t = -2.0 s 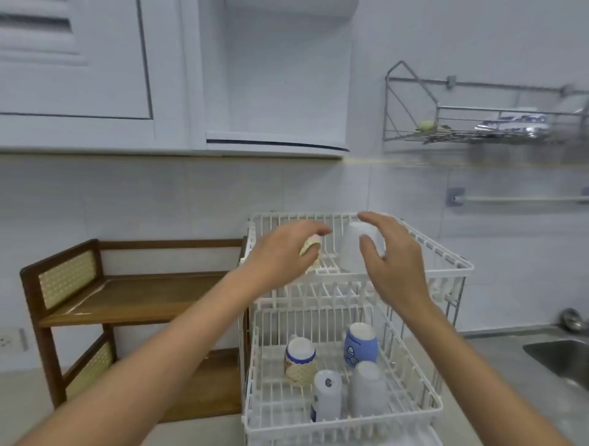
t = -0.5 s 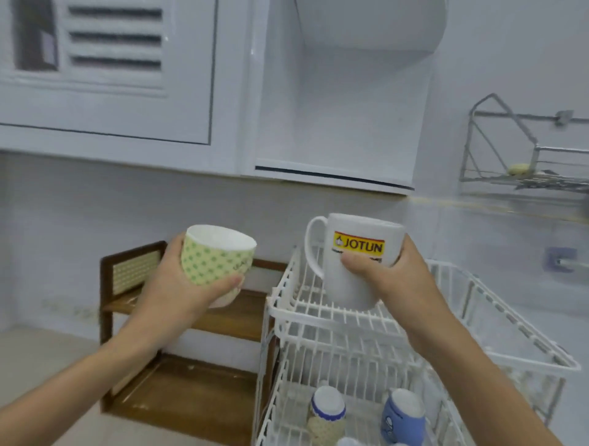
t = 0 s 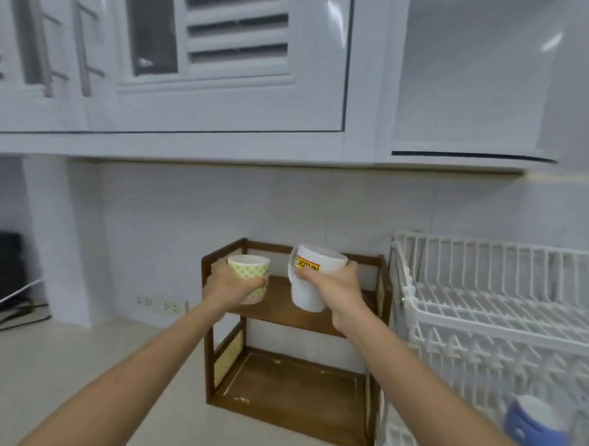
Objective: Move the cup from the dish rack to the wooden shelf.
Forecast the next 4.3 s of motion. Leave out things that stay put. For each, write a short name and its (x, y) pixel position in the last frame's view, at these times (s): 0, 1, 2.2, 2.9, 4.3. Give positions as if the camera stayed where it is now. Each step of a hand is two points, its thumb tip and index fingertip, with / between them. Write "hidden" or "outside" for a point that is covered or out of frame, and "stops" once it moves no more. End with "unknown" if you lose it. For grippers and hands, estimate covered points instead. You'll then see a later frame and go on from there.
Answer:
large white Jotun mug: (316, 278) (296, 279) stops
small white mug with blue logo: hidden hidden hidden outside (249, 364)
small white Jotun mug: hidden hidden hidden outside (290, 370)
left hand: (267, 279)/(232, 265) (264, 283)/(243, 270) outside outside (259, 381)/(244, 364)
right hand: (294, 269)/(329, 260) (279, 288)/(309, 277) outside outside (268, 384)/(303, 369)

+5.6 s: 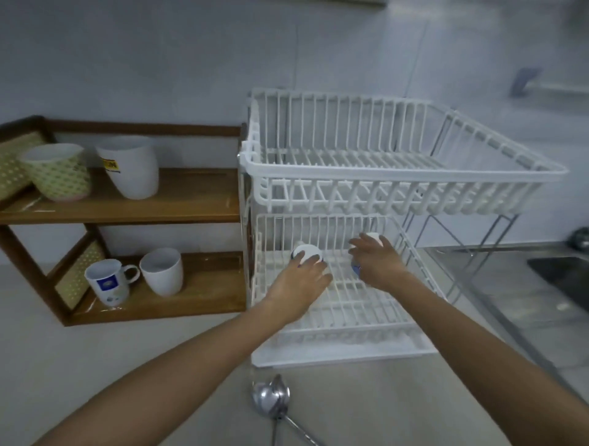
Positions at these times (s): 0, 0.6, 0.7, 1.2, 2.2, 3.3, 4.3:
cream Eiffel Tower mug: (306, 257) (299, 257) (297, 258) (331, 282) (137, 291) (201, 280) (200, 274)
blue cartoon face mug: (366, 253) (378, 253) (378, 253) (378, 268) (141, 187) (180, 170) (180, 170)
left hand: (305, 288)/(325, 270) (294, 267)/(323, 261) (294, 271)/(321, 260) (339, 313)/(329, 253) (153, 303)/(125, 268) (213, 290)/(188, 265) (192, 301)/(196, 281)
right hand: (360, 267)/(350, 248) (373, 257)/(355, 239) (376, 258)/(360, 240) (365, 281)/(386, 260) (108, 195)/(171, 166) (187, 377)/(210, 343) (191, 368)/(206, 339)

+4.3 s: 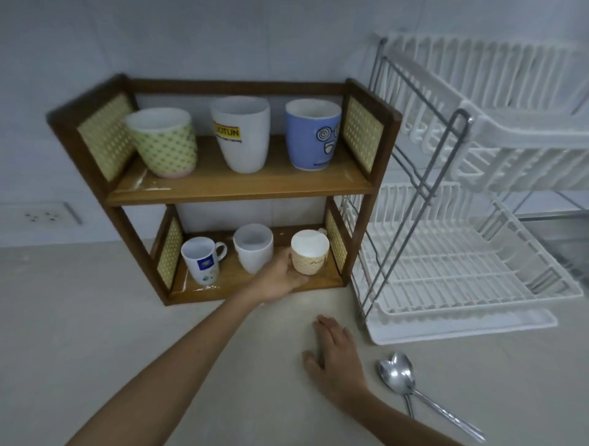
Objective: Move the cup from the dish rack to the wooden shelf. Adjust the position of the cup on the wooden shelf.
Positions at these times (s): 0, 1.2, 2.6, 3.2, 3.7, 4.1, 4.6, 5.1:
large white Jotun mug: (242, 133) (236, 141) (251, 141) stops
blue cartoon face mug: (312, 134) (312, 134) (312, 134) (312, 134) (312, 134) (312, 135) (314, 140) (329, 144)
left hand: (307, 280)/(299, 259) (188, 130)/(159, 102) (198, 113)/(163, 98) (194, 127)/(188, 104) (190, 133)/(185, 100) (278, 113)/(254, 86) (279, 121)/(256, 88) (279, 123)/(256, 90)
right hand: (307, 346)/(313, 317) (211, 135)/(219, 96) (225, 138)/(218, 103) (228, 132)/(225, 99) (233, 130)/(222, 93) (279, 112)/(316, 117) (284, 115)/(322, 123) (308, 134)/(321, 112)

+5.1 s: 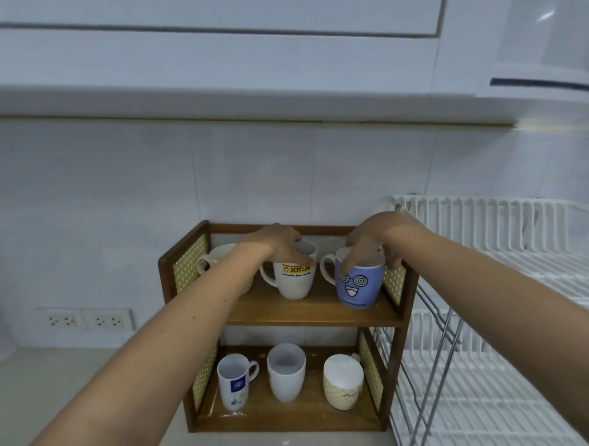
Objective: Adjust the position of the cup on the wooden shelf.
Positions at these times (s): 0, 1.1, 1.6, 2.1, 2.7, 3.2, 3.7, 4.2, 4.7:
cream Eiffel Tower mug: (342, 381) (342, 381) (342, 381) (342, 381) (342, 381) (342, 381) (338, 382) (331, 373) (334, 374)
left hand: (317, 261)/(300, 233) (253, 369)/(263, 366) (238, 390)/(246, 362) (235, 379)/(246, 350) (244, 358)/(235, 353) (236, 376)/(248, 350) (281, 364)/(279, 330) (291, 379)/(284, 342) (290, 379)/(285, 342)
right hand: (341, 272)/(351, 251) (291, 374)/(290, 365) (277, 386)/(268, 349) (277, 385)/(267, 348) (274, 385)/(266, 345) (274, 383)/(267, 341) (316, 377)/(336, 348) (331, 385)/(313, 355) (331, 385)/(321, 348)

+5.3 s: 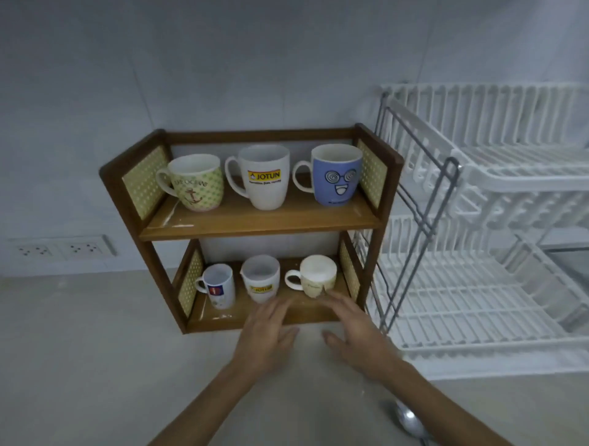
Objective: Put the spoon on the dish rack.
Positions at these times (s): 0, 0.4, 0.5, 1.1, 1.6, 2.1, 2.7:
metal spoon: hidden outside outside outside (456, 301) (415, 296) (418, 300)
metal spoon: hidden outside outside outside (505, 289) (431, 292) (429, 296)
left hand: (301, 343)/(297, 310) outside outside outside (458, 305)/(467, 306) (418, 299)/(424, 301) (420, 301)/(419, 307)
right hand: (327, 340)/(320, 310) (456, 436)/(459, 433) outside/(464, 445) outside (497, 301)/(501, 298) (436, 296)/(430, 296) (439, 297)/(428, 298)

